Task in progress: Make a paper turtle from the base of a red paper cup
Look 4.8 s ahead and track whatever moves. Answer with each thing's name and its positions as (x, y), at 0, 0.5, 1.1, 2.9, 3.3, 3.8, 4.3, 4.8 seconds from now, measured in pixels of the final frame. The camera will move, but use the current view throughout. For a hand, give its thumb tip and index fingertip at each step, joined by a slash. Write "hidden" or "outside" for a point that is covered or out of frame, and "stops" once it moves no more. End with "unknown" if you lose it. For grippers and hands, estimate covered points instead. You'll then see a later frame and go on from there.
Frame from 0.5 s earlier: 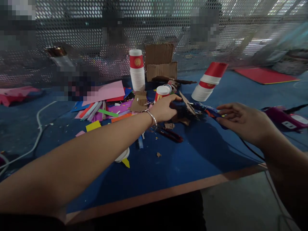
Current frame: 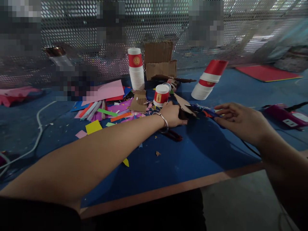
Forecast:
white cup base with yellow paper strip: (121, 153) (121, 153) hidden (122, 152) (120, 152) (123, 142) (125, 138) (127, 148)
blue hot glue gun: hidden (205, 114) (202, 116) hidden hidden (200, 116) (203, 114) (222, 101)
small flat cardboard square: (185, 105) (182, 109) (184, 112) (178, 111) stops

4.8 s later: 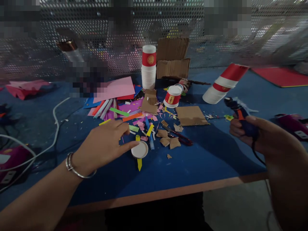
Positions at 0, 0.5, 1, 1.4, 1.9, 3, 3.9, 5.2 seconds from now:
white cup base with yellow paper strip: (140, 149) (139, 143) (144, 128) (144, 127) (148, 132) (149, 134) (148, 129) (149, 130)
blue hot glue gun: (242, 114) (252, 107) (232, 105) (213, 104) (195, 120) (195, 123) (198, 119) (196, 123)
left hand: (139, 142)/(129, 138) (134, 138)/(126, 145) (145, 131)/(138, 123) (143, 127)/(138, 126) (147, 132)/(143, 131) (149, 135)/(146, 132) (149, 131)/(143, 128) (150, 132)/(146, 128)
right hand: (235, 116)/(239, 125) (246, 106)/(242, 117) unknown

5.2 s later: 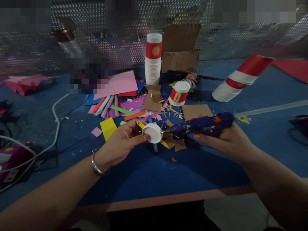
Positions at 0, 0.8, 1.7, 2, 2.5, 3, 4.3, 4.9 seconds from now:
white cup base with yellow paper strip: (152, 133) (151, 131) (132, 115) (133, 114) (120, 105) (123, 109) (142, 130) (140, 126)
blue hot glue gun: (206, 126) (204, 126) (224, 117) (224, 119) (224, 122) stops
left hand: (154, 135)/(149, 130) (153, 134)/(147, 128) (133, 114)/(130, 114) (131, 113)/(129, 112) (119, 106)/(117, 102) (119, 107)/(115, 105) (143, 133)/(138, 122) (142, 128)/(135, 120)
right hand: (193, 134)/(194, 139) (195, 132)/(198, 140) (220, 121)/(238, 132) (196, 131)/(198, 130) (148, 133)/(147, 129) (147, 125)/(148, 123) (143, 129)/(149, 125) (151, 118)/(157, 117)

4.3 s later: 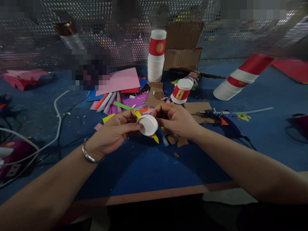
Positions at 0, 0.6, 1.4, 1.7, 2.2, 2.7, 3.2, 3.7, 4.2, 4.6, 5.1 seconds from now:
white cup base with yellow paper strip: (147, 124) (146, 120) (146, 118) (147, 119) (147, 121) (148, 122) (148, 118) (135, 105) (134, 106) (134, 108) (132, 107)
small pink paper leg: hidden (162, 109) (159, 113) (160, 113) (161, 113) (162, 114) (157, 114) (144, 97) hidden hidden hidden
small pink paper leg: (150, 135) (150, 135) (150, 135) (150, 135) (150, 135) (150, 135) (150, 135) (150, 135) (150, 135) (151, 132) (152, 128)
left hand: (149, 127)/(143, 117) (148, 123)/(140, 116) (150, 124)/(138, 119) (149, 124)/(138, 123) (149, 124)/(141, 121) (147, 125)/(142, 123) (150, 124)/(139, 120) (139, 113)/(130, 105) (135, 112)/(129, 109) (135, 109)/(131, 108) (135, 107)/(130, 101)
right hand: (148, 124)/(153, 120) (158, 112)/(162, 112) (154, 119)/(159, 118) (155, 118)/(160, 116) (157, 118)/(161, 116) (158, 119)/(161, 116) (159, 113)/(158, 114) (159, 107)/(158, 107) (149, 135)/(150, 134) stops

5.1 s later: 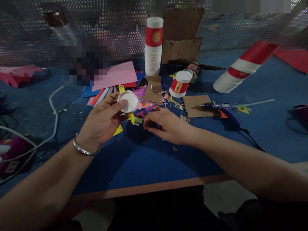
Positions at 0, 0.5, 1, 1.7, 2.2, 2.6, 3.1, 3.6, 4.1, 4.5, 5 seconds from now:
white cup base with yellow paper strip: (128, 101) (134, 116) (137, 120) (139, 122) (141, 122) (139, 120) (140, 121) (139, 120) (141, 124) (146, 117) (136, 103)
left hand: (130, 101)/(125, 95) (140, 107)/(138, 108) (146, 111)/(142, 114) (147, 113)/(141, 111) (148, 113)/(139, 111) (145, 112)/(137, 108) (147, 112)/(139, 106) (146, 112)/(140, 108) (147, 113)/(141, 107) (148, 125)/(148, 110) (135, 105)/(133, 98)
right hand: (149, 128)/(146, 130) (151, 120)/(152, 118) (146, 126)/(151, 120) (146, 129)/(151, 120) (147, 131)/(152, 119) (147, 125)/(150, 116) (149, 112)/(154, 109) (144, 126)/(150, 107) (145, 125)/(148, 106) (150, 118)/(153, 101) (153, 112)/(155, 102)

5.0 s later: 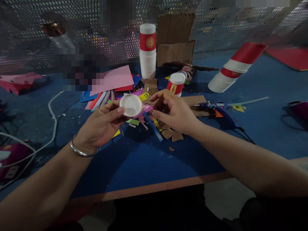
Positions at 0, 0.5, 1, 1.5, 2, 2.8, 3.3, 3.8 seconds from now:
white cup base with yellow paper strip: (131, 105) (129, 104) (129, 104) (128, 103) (128, 105) (136, 123) (139, 126) (139, 118)
blue pen-shaped tool: (154, 128) (149, 121) (150, 140) stops
left hand: (129, 107)/(128, 101) (128, 106)/(127, 100) (127, 106)/(126, 100) (125, 103)/(125, 100) (126, 104)/(125, 101) (140, 119)/(136, 118) (144, 123)/(139, 114) (141, 121)/(136, 114)
right hand: (148, 114)/(150, 104) (154, 127)/(149, 117) (151, 125)/(148, 122) (150, 121)/(149, 118) (148, 122)/(147, 123) (145, 117)/(149, 116) (144, 128)/(147, 125) (144, 121)/(148, 115)

